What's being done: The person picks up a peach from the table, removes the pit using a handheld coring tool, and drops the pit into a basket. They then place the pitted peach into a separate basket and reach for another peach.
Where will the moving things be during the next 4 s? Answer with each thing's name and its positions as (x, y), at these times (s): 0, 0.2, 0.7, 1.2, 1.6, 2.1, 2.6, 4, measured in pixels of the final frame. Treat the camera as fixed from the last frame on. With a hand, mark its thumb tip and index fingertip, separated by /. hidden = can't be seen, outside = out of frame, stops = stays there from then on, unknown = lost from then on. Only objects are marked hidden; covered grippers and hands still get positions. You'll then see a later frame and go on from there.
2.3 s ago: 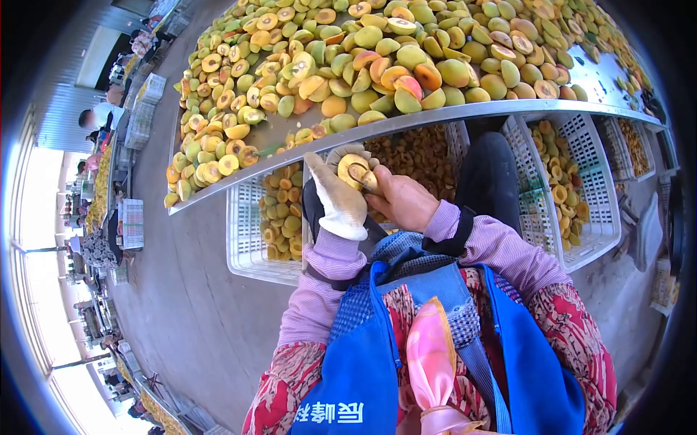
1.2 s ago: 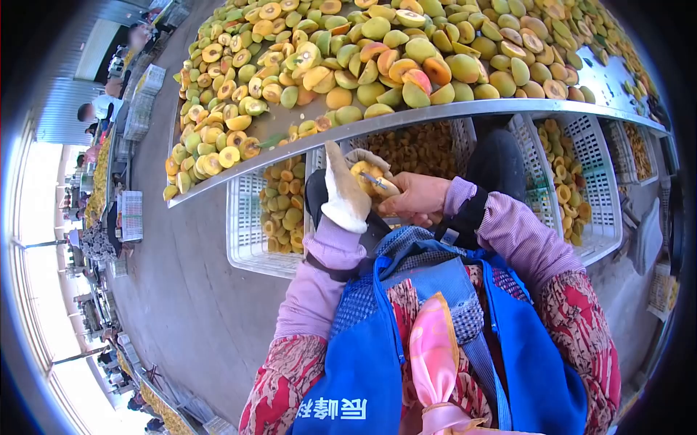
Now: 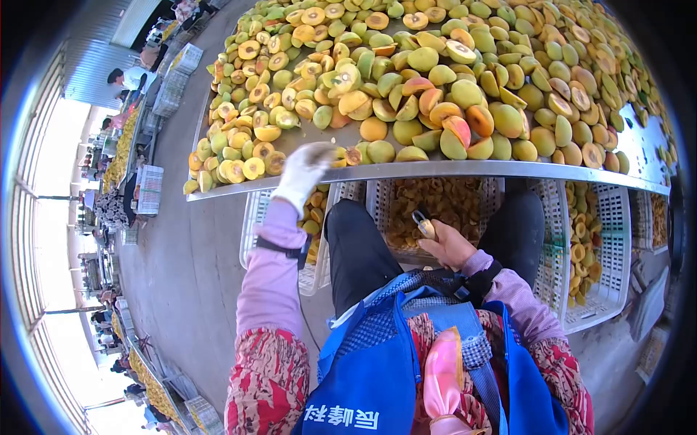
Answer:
wooden-handled coring tool: (425, 225) (426, 223) (424, 220) (428, 206) (398, 207) (395, 212) (402, 230) (423, 224)
green-skinned peach half: (364, 153) (364, 153) (355, 144) (342, 142) (387, 190) (389, 192) (390, 212) hidden
left hand: (331, 159)/(332, 153) (348, 159)/(348, 153) (360, 156)/(356, 135) (316, 127)/(349, 128) (359, 174)/(394, 171) (362, 164)/(395, 174) (375, 166)/(404, 197) (329, 112)/(319, 104)
right hand: (421, 243)/(426, 238) (423, 239)/(428, 230) (421, 237)/(430, 231) (421, 223)/(420, 218) (395, 229)/(409, 205) (396, 239)/(404, 216) (400, 260)/(401, 253) (419, 237)/(428, 225)

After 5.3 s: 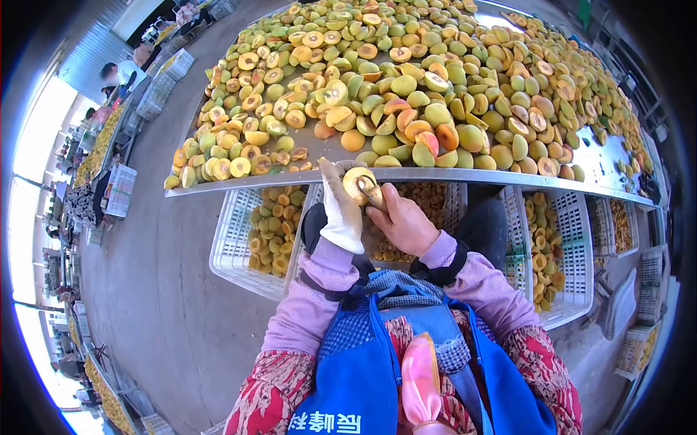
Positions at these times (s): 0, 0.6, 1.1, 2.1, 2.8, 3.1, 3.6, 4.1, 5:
wooden-handled coring tool: (371, 192) (372, 180) (379, 194) (372, 196) (377, 192) (376, 195) (373, 196) (372, 211) (373, 204)
green-skinned peach half: (358, 183) (359, 168) (346, 173) (361, 183) (365, 181) (368, 180) (368, 186) stops
left hand: (320, 164)/(359, 167) (348, 151)/(363, 152) (316, 157)/(342, 151) (317, 163)/(361, 163) (334, 151)/(372, 163) (348, 155)/(367, 164) (365, 158)/(369, 165) (374, 182)/(378, 184) (354, 163)/(371, 176)
right hand: (371, 213)/(384, 200) (369, 197)/(380, 185) (374, 210)/(388, 195) (375, 215)/(388, 199) (382, 215)/(392, 197) (377, 219)/(385, 199) (384, 219)/(391, 199) (368, 237)/(372, 229) (379, 225)/(387, 209)

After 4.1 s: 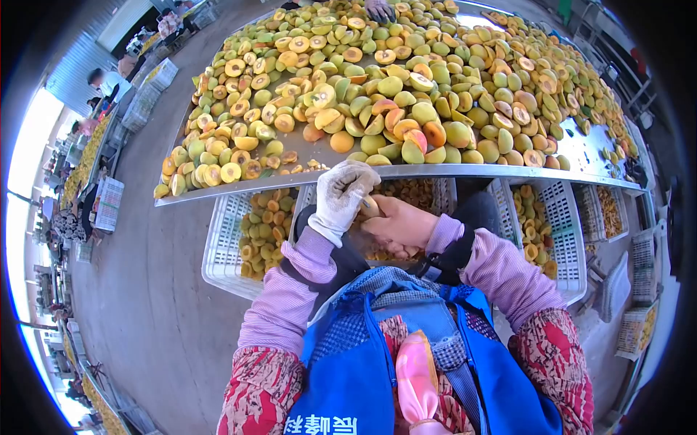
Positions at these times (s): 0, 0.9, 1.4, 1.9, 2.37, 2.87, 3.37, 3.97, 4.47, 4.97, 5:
wooden-handled coring tool: (368, 206) (367, 201) (372, 212) (392, 232) (382, 239) (372, 194) (393, 159) (378, 191) (372, 202) (375, 210) (375, 211)
large orange peach half: (326, 117) (326, 117) (326, 117) (326, 117) (331, 113) (326, 143) (370, 178) (362, 184) (361, 190) (371, 191) (371, 192)
left hand: (370, 177)/(373, 179) (348, 160)/(365, 172) (355, 168)/(372, 181) (263, 186)/(261, 182) (337, 111)/(317, 113) (300, 133)/(327, 130) (370, 176)/(369, 160) (330, 172)/(362, 163) (334, 171)/(359, 169) (362, 178)/(368, 176) (363, 180)/(368, 177)
right hand: (366, 231)/(369, 224) (374, 221)/(381, 205) (369, 235)/(384, 237) (394, 258)/(395, 249) (381, 252)/(384, 240) (370, 211)/(376, 206) (385, 171)/(392, 160) (375, 209)/(387, 194) (377, 222)/(379, 200) (383, 232)/(382, 219) (382, 236)/(381, 226)

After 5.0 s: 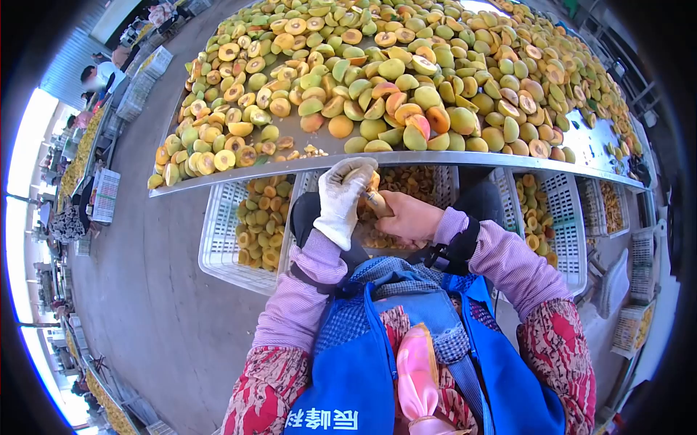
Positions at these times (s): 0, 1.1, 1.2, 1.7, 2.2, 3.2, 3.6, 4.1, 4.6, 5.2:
wooden-handled coring tool: (376, 201) (375, 188) (383, 185) (386, 217) (377, 193) (363, 182) (362, 187) (366, 187) (363, 193) (373, 202)
large orange peach half: (371, 182) (364, 184) (348, 184) hidden hidden hidden hidden hidden hidden hidden
pale green peach half: (310, 107) (310, 107) (310, 107) (310, 100) (318, 113) (352, 175) (352, 175) (361, 177) (360, 184) (375, 189)
left hand: (363, 169)/(368, 165) (345, 168)/(358, 169) (325, 169)/(335, 167) (307, 117)/(295, 106) (300, 106)/(320, 105) (319, 160)/(349, 156) (323, 159)/(349, 159) (346, 152)/(361, 158) (357, 165)/(363, 164) (369, 172)/(373, 171)
right hand: (383, 228)/(382, 217) (385, 200)/(389, 192) (387, 204)/(394, 191) (397, 243)/(399, 234) (376, 211)/(383, 207) (361, 203)/(374, 188) (365, 209)/(373, 190) (372, 211)/(375, 189) (372, 217)/(375, 198) (381, 220)/(381, 202)

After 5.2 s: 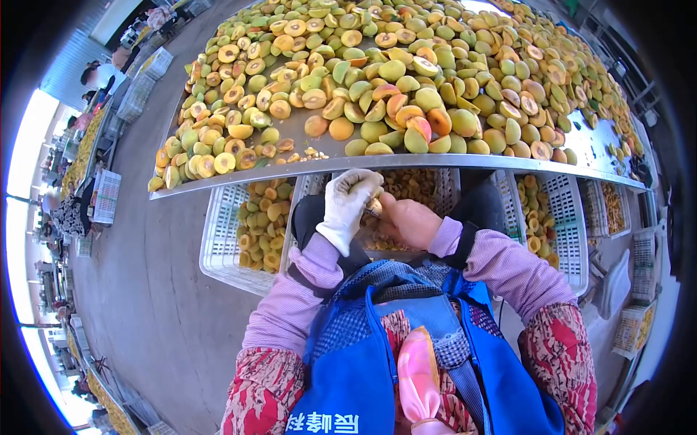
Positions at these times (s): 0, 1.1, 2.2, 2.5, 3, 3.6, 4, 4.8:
wooden-handled coring tool: (374, 206) (386, 219) (408, 194) (382, 197) (370, 196) (370, 196) (383, 206) (389, 223)
pink-orange peach half: (316, 125) (320, 120) (357, 196) (367, 186) (362, 184) (364, 176) (371, 183) hidden
left hand: (370, 176)/(373, 175) (323, 124)/(311, 110) (345, 175)/(360, 176) (343, 171)/(368, 167) (342, 165)/(363, 163) (347, 159)/(364, 161) (355, 159)/(373, 162) (350, 137)/(337, 117)
right hand: (382, 224)/(381, 205) (395, 238)/(398, 226) (403, 211)/(411, 204) (380, 217)/(390, 202) (370, 216)/(379, 199) (366, 220)/(369, 222) (388, 220)/(395, 230) (386, 235)/(394, 228)

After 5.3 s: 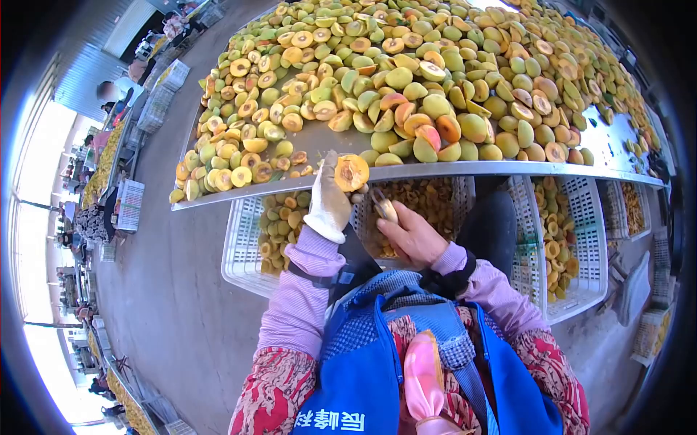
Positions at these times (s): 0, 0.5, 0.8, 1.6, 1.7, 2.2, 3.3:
wooden-handled coring tool: (383, 206) (380, 203) (374, 202) (395, 226) (404, 229) (401, 238) (360, 192)
orange peach half: (351, 173) (368, 193) (363, 192) (389, 211) (399, 214) hidden hidden
left hand: (328, 155)/(352, 161) (336, 178)/(361, 168) (326, 179)/(359, 170) (398, 195)/(402, 201) (408, 199)/(412, 207) (289, 189)/(289, 188) (323, 159)/(348, 159)
right hand: (381, 226)/(386, 227) (376, 223)/(383, 203) (367, 223)/(377, 207) (394, 242)/(400, 246) (403, 242)/(411, 247) (406, 262)/(408, 254) (359, 208)/(371, 196)

